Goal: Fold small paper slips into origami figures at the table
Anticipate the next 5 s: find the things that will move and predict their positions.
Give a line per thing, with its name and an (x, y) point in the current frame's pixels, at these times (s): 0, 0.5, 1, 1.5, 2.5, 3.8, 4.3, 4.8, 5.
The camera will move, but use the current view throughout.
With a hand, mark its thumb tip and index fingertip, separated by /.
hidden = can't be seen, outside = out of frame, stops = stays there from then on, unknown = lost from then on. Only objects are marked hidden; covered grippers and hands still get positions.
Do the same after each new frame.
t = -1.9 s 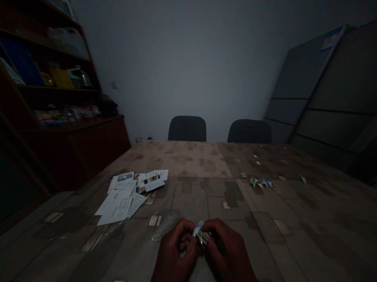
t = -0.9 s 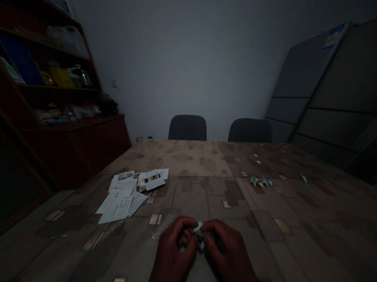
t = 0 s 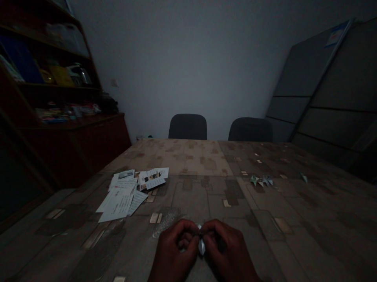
small folded printed paper slip: (201, 240) (201, 238) (200, 237) (199, 237) (201, 243) (204, 245) (204, 251) (203, 252) (204, 254)
left hand: (196, 237)/(200, 238) (196, 242)/(199, 236) (197, 244)/(203, 232) (194, 243)/(200, 229) (199, 251)/(203, 237) (201, 239)/(204, 240) (203, 247)/(202, 242) (201, 237)/(202, 239) (202, 241)/(201, 241)
right hand: (207, 237)/(200, 238) (208, 238)/(201, 239) (209, 243)/(201, 237) (209, 241)/(201, 239) (209, 242)/(202, 239) (211, 244)/(205, 242) (209, 244)/(204, 243) stops

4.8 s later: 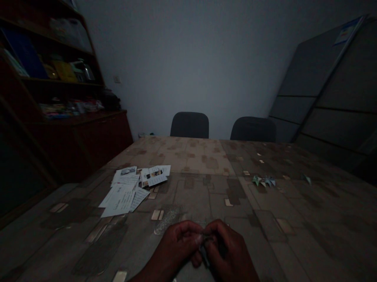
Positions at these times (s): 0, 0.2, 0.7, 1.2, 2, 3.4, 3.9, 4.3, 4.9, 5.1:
small folded printed paper slip: (204, 250) (205, 252) (206, 252) (207, 251) (207, 254) (207, 261) (206, 258) (205, 252) stops
left hand: (203, 235)/(203, 237) (204, 239)/(202, 239) (209, 245)/(203, 239) (204, 250)/(204, 240) (205, 256)/(205, 246) (207, 246)/(208, 250) (206, 244)/(203, 243) (201, 231)/(203, 242) (199, 233)/(202, 238) (199, 236)/(201, 238)
right hand: (211, 242)/(204, 241) (211, 242)/(205, 244) (211, 238)/(207, 244) (212, 240)/(208, 244) (211, 239)/(207, 244) (207, 241)/(202, 248) (206, 238)/(204, 242) (210, 234)/(204, 242) stops

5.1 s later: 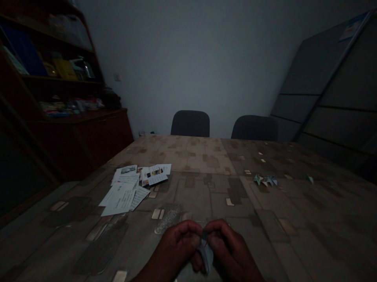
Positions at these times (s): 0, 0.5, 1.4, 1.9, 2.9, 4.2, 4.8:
small folded printed paper slip: (206, 251) (206, 253) (205, 248) (204, 249) (205, 257) (203, 259) (204, 253)
left hand: (200, 236)/(202, 237) (201, 235)/(203, 242) (197, 227)/(202, 236) (200, 235)/(202, 239) (203, 245)/(201, 242) (196, 238)/(198, 249) (202, 232)/(200, 241)
right hand: (211, 236)/(204, 240) (210, 236)/(206, 241) (214, 232)/(207, 237) (208, 237)/(204, 238) (201, 239)/(207, 243) (201, 245)/(205, 251) (201, 237)/(208, 246)

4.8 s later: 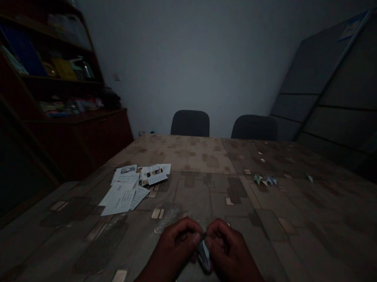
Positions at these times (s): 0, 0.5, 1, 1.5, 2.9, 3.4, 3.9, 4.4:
small folded printed paper slip: (204, 252) (203, 254) (203, 260) (201, 255) (203, 256) (203, 255) (205, 249) (206, 254)
left hand: (201, 231)/(200, 240) (201, 235)/(199, 242) (205, 240)/(200, 242) (198, 243)/(201, 247) (204, 238)/(198, 237) (205, 236)/(200, 239) (202, 231)/(202, 238) (204, 239)/(202, 244)

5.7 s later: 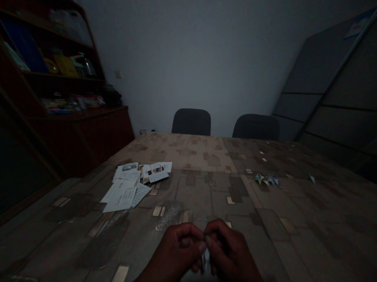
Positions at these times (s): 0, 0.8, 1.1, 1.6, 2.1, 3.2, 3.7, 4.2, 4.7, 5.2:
small folded printed paper slip: (206, 257) (204, 256) (205, 254) (207, 253) (205, 256) (203, 254) (204, 253) (201, 250) (199, 254) (203, 252)
left hand: (211, 242)/(204, 247) (205, 246)/(202, 246) (202, 254)/(204, 245) (201, 259)/(205, 245) (200, 252)/(204, 245) (202, 243)/(199, 244) (207, 238)/(202, 241) (199, 242)/(199, 241) (197, 242)/(199, 242) (202, 237)/(198, 241)
right hand: (204, 237)/(205, 245) (204, 240)/(206, 244) (206, 237)/(207, 243) (209, 234)/(209, 242) (205, 237)/(204, 241) (207, 245)/(207, 244) (206, 240)/(208, 243) (205, 242)/(206, 244) (205, 245)/(203, 245) (205, 241)/(206, 245)

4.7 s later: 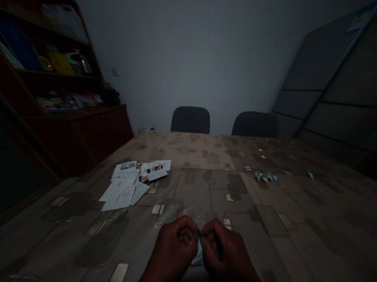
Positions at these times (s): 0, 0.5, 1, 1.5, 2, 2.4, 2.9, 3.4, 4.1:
left hand: (196, 239)/(198, 239) (201, 234)/(197, 237) (203, 224)/(199, 238) (202, 223)/(200, 240) (206, 234)/(198, 238) (207, 234)/(197, 241) (209, 232)/(199, 239) (208, 238)/(198, 240) (207, 237)/(196, 243)

